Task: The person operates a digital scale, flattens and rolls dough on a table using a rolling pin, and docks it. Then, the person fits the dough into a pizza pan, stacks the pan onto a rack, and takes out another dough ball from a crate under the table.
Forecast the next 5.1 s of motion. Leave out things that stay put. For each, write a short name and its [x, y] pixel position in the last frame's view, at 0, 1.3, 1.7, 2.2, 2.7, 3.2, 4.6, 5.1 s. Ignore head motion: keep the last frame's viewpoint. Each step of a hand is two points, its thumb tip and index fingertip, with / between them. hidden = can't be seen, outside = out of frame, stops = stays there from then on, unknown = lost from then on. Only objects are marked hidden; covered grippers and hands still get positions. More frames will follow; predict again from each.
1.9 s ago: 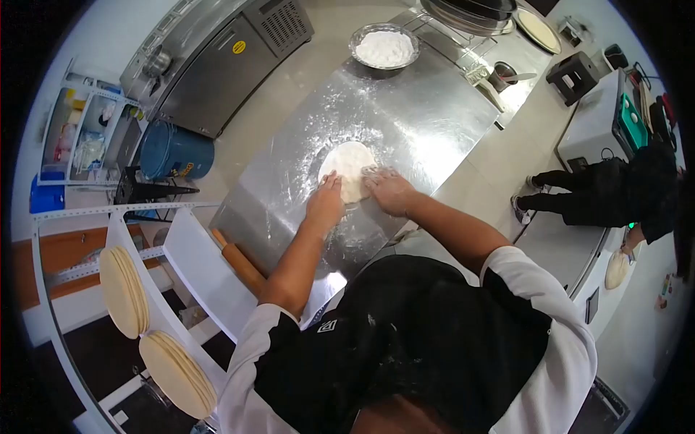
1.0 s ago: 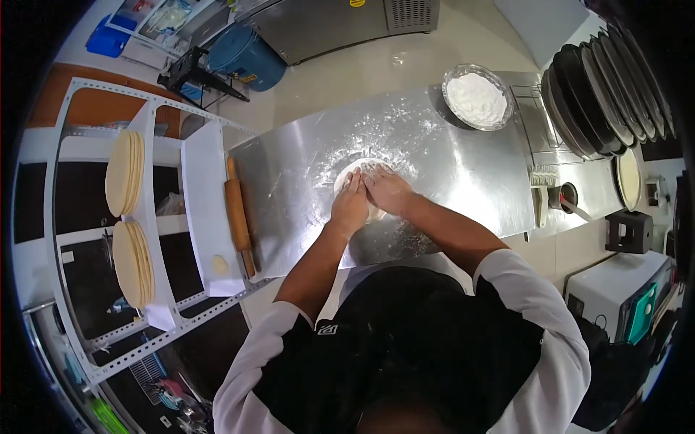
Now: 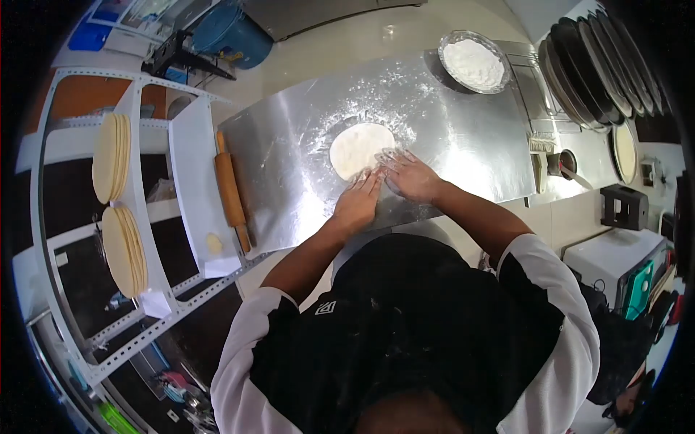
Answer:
flattened round of dough: [363, 151] [355, 154] [351, 165] [344, 178] hidden hidden hidden hidden
left hand: [375, 197]/[378, 177] [327, 185]/[341, 169] [325, 162]/[339, 145] [294, 244]/[289, 226] [408, 403]/[395, 402] [536, 393]/[531, 396] [585, 356]/[581, 357] [583, 354]/[582, 355]
right hand: [397, 184]/[384, 168] [364, 191]/[360, 166] [379, 189]/[370, 166] [346, 203]/[328, 194] [381, 382]/[370, 387] [497, 397]/[499, 398] [558, 372]/[553, 372] [559, 371]/[555, 371]

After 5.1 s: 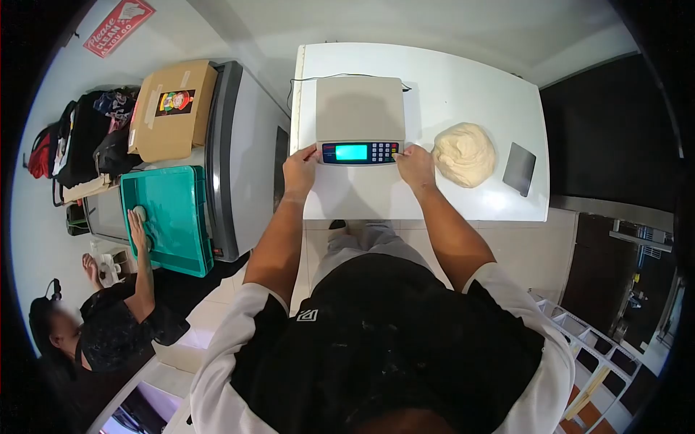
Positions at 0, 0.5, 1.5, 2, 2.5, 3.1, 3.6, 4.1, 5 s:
left hand: [316, 156]/[313, 149] [317, 157]/[315, 148] [316, 152]/[317, 138] [310, 142]/[313, 133] [319, 131]/[323, 120] [317, 124]/[318, 107] [320, 136]/[320, 119] [322, 125]/[323, 113] [317, 152]/[317, 141]
right hand: [399, 156]/[406, 158] [398, 154]/[407, 158] [397, 155]/[402, 158] [404, 139]/[404, 141] [407, 124]/[409, 120] [408, 120]/[409, 117] [405, 132]/[408, 121] [407, 127]/[409, 118] [400, 157]/[402, 149]

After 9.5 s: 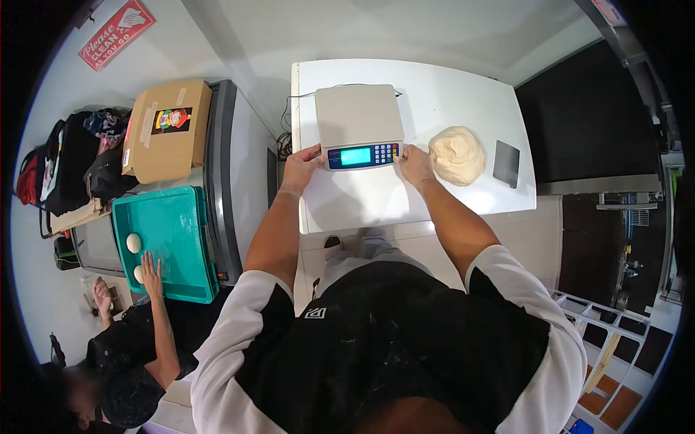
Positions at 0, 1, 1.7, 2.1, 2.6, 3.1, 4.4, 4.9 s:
digital kitchen scale: [359, 126] [358, 126] [360, 125] [359, 125] [362, 114] [362, 107] [341, 122] [340, 121]
right hand: [400, 158]/[404, 159] [400, 161]/[404, 159] [401, 161]/[403, 159] [398, 157]/[401, 157] [375, 161]/[382, 165] [411, 107]/[406, 106] [381, 150]/[387, 148] [384, 150]/[389, 148]

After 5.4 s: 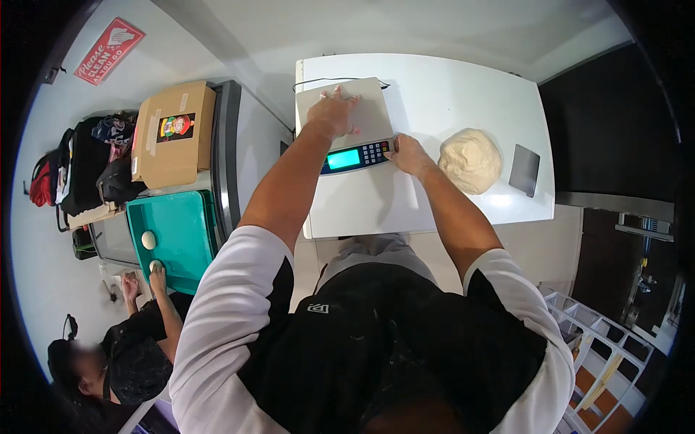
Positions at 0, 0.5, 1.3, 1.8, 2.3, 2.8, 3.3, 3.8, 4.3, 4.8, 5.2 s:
right hand: [388, 155]/[394, 151] [389, 154]/[395, 150] [376, 160]/[391, 147] [373, 163]/[390, 150] [370, 164]/[389, 149] [383, 158]/[393, 150] [386, 155]/[392, 150] [386, 153]/[393, 149] [387, 156]/[395, 153] [397, 165]/[401, 154] [451, 253]/[448, 243]

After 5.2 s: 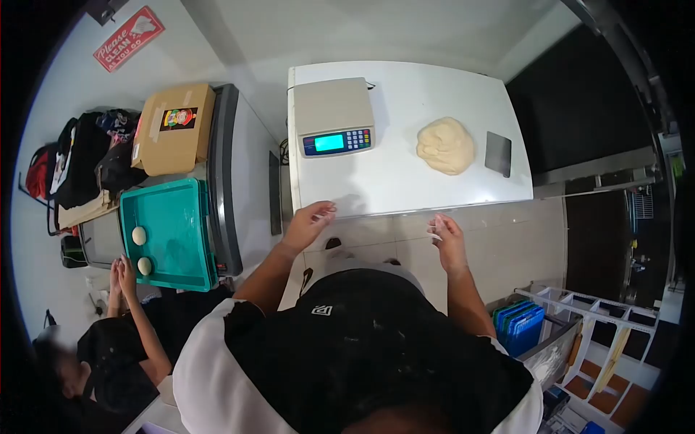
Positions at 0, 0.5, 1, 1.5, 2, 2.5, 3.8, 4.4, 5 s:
flattened round of dough: hidden [537, 376] [537, 376] [537, 376] [538, 379] [546, 380] [551, 388] stops
wooden rolling pin: hidden [573, 349] [573, 349] [573, 349] [573, 349] [573, 349] [528, 374] [529, 370] [530, 376]
left hand: [332, 215]/[333, 204] [500, 271]/[502, 261] [565, 278]/[567, 274] [586, 329]/[585, 334] [552, 364]/[549, 368] [557, 367]/[554, 375] [551, 363]/[551, 361] [551, 356]/[552, 355] [549, 373]/[551, 374]
right hand: [438, 222]/[433, 215] [519, 293]/[512, 284] [571, 311]/[567, 304] [560, 354]/[559, 353] [532, 378]/[533, 381] [544, 372]/[543, 375] [517, 404]/[515, 406] [518, 398]/[518, 400] [518, 394]/[517, 397]

